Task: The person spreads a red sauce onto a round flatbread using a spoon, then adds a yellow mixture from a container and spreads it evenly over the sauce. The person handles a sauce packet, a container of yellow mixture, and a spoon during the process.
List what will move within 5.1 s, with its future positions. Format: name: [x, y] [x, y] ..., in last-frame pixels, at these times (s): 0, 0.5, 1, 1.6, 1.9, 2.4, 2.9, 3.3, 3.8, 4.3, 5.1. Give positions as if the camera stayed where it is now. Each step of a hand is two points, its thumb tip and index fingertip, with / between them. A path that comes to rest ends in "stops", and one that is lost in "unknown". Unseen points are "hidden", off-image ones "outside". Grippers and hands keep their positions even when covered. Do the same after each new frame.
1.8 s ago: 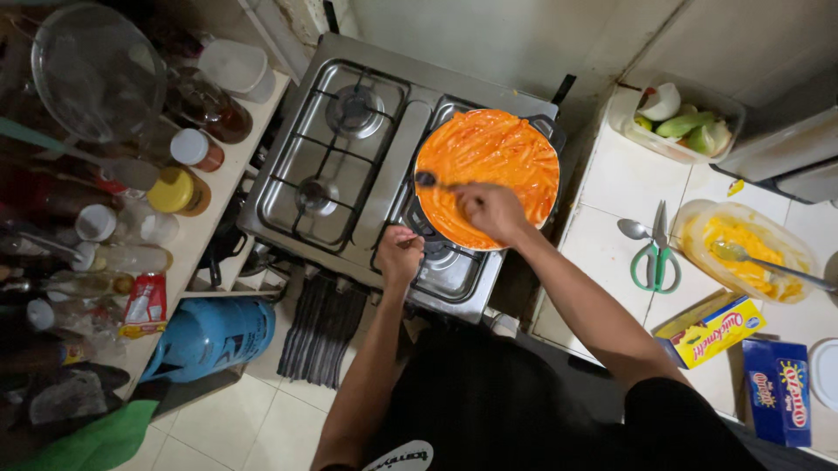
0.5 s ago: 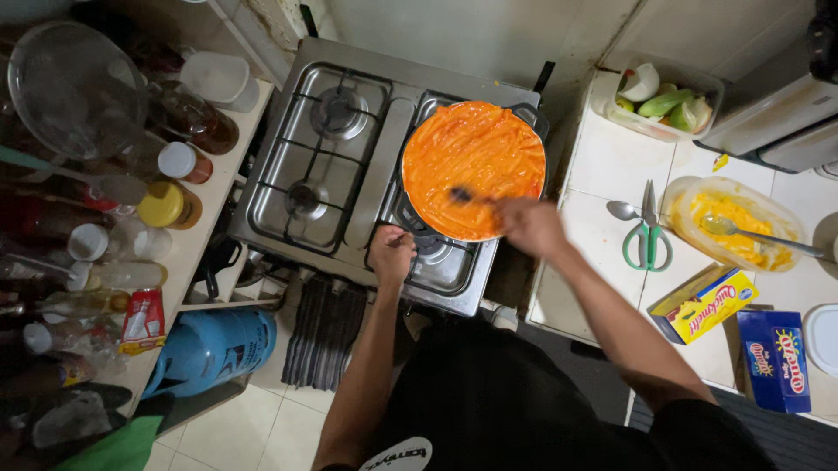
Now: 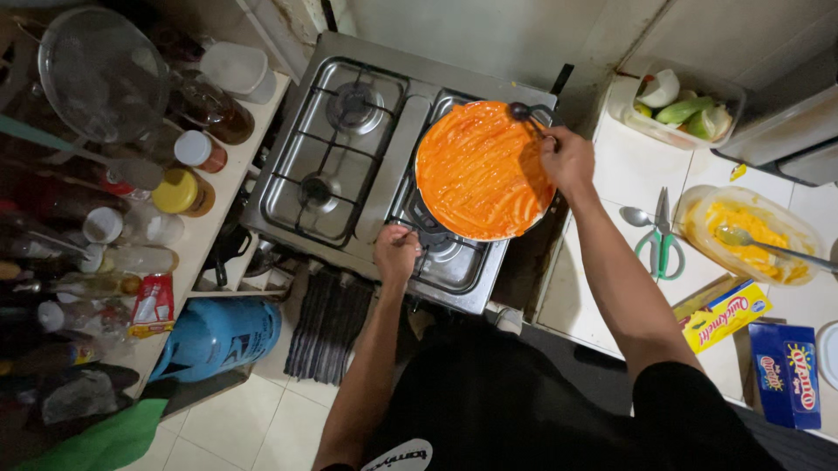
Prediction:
dark long-handled spoon: [536, 127] [482, 183] [475, 216] [536, 196] [512, 239] [522, 222] [538, 236] [512, 239] [552, 194] [527, 189] [508, 145]
left hand: [413, 233]/[406, 231] [413, 231]/[407, 230] [414, 228]/[409, 229] [413, 231]/[406, 231] [410, 230]/[404, 230] [394, 229]/[388, 224] [393, 221]/[389, 216] [395, 221]/[390, 217] [394, 225]/[390, 221] [394, 229]/[389, 225] [393, 236]/[387, 232]
right hand: [545, 141]/[544, 133] [505, 200]/[500, 199] [505, 227]/[499, 229] [559, 220]/[554, 219] [541, 253]/[530, 242] [532, 252]/[532, 231] [539, 269]/[543, 254] [526, 271]/[523, 253] [557, 226]/[555, 208] [542, 213]/[534, 194] [516, 165]/[512, 150]

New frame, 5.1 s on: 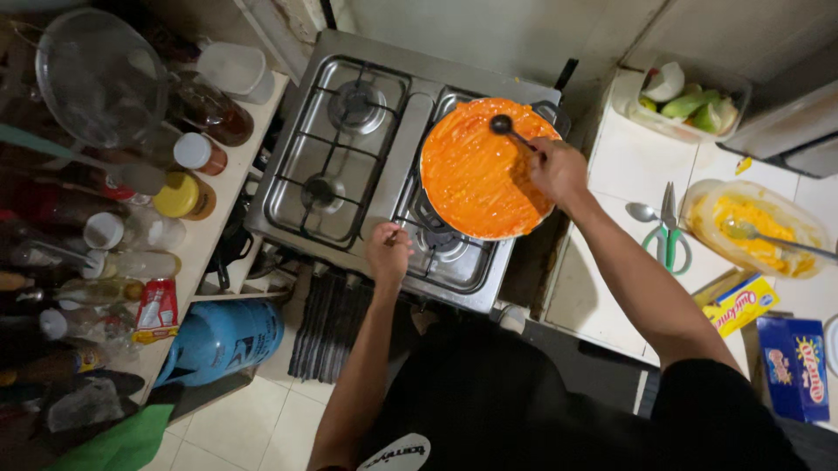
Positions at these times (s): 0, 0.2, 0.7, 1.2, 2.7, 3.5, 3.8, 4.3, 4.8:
dark long-handled spoon: [520, 139] [468, 175] [478, 122] [515, 124] [516, 195] [528, 230] [541, 239] [574, 211] [495, 250]
right hand: [528, 159]/[524, 144] [501, 180]/[489, 169] [495, 145]/[488, 132] [521, 146]/[513, 133] [535, 218]/[528, 206] [561, 248]/[547, 233] [580, 249]/[564, 235] [595, 245]/[584, 229] [521, 273]/[513, 256]

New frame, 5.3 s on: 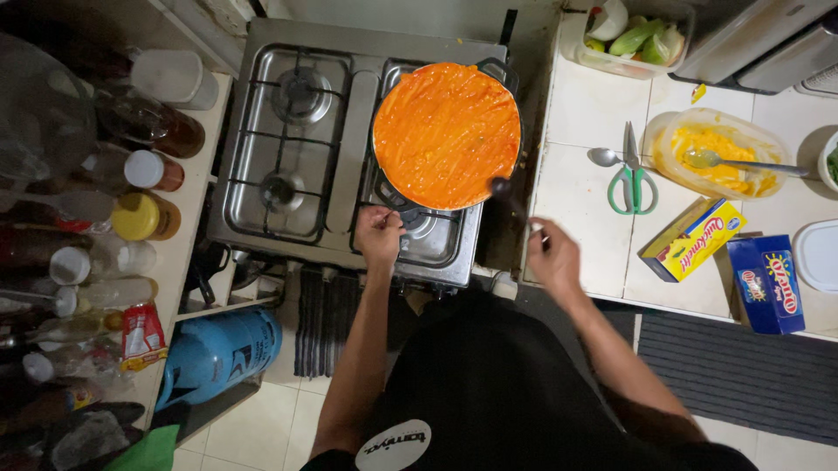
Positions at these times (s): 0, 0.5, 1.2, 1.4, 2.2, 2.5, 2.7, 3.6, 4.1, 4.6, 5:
dark long-handled spoon: [517, 209] [535, 183] [520, 86] [509, 115] [516, 105] [518, 150] [549, 125] [493, 131] [562, 176] [813, 255] [797, 247]
yellow Quickmelt cheese box: [697, 239] [697, 239] [697, 239] [697, 239] [697, 239] [697, 239] [697, 239] [697, 239] [697, 239] [697, 239] [677, 256]
left hand: [394, 212]/[386, 210] [391, 213]/[382, 209] [391, 213]/[383, 211] [386, 209]/[379, 209] [364, 220]/[358, 218] [375, 210]/[370, 206] [383, 203]/[377, 200] [397, 195]/[393, 192] [485, 207]/[478, 205] [707, 294]/[707, 257] [704, 287]/[682, 243]
right hand: [534, 234]/[531, 217] [554, 212]/[547, 196] [543, 101]/[537, 86] [531, 139]/[525, 126] [531, 121]/[526, 105] [548, 161]/[546, 149] [565, 151]/[559, 133] [507, 164]/[507, 149] [586, 214]/[585, 201] outside [761, 292]/[751, 280]

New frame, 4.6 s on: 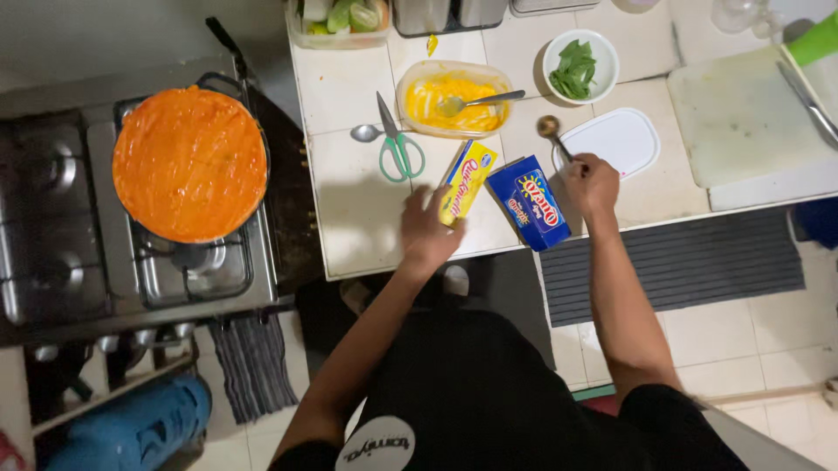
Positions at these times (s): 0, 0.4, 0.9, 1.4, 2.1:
yellow Quickmelt cheese box: [465, 181] [451, 194] [414, 197] [407, 218] [446, 185]
left hand: [460, 222]/[441, 191] [457, 216]/[434, 184] [414, 247]/[395, 186] [386, 262]/[392, 215] [449, 226]/[445, 180]
right hand: [576, 159]/[576, 154] [498, 202]/[497, 194] [418, 234]/[430, 187] [402, 238]/[428, 213] [522, 222]/[495, 199]

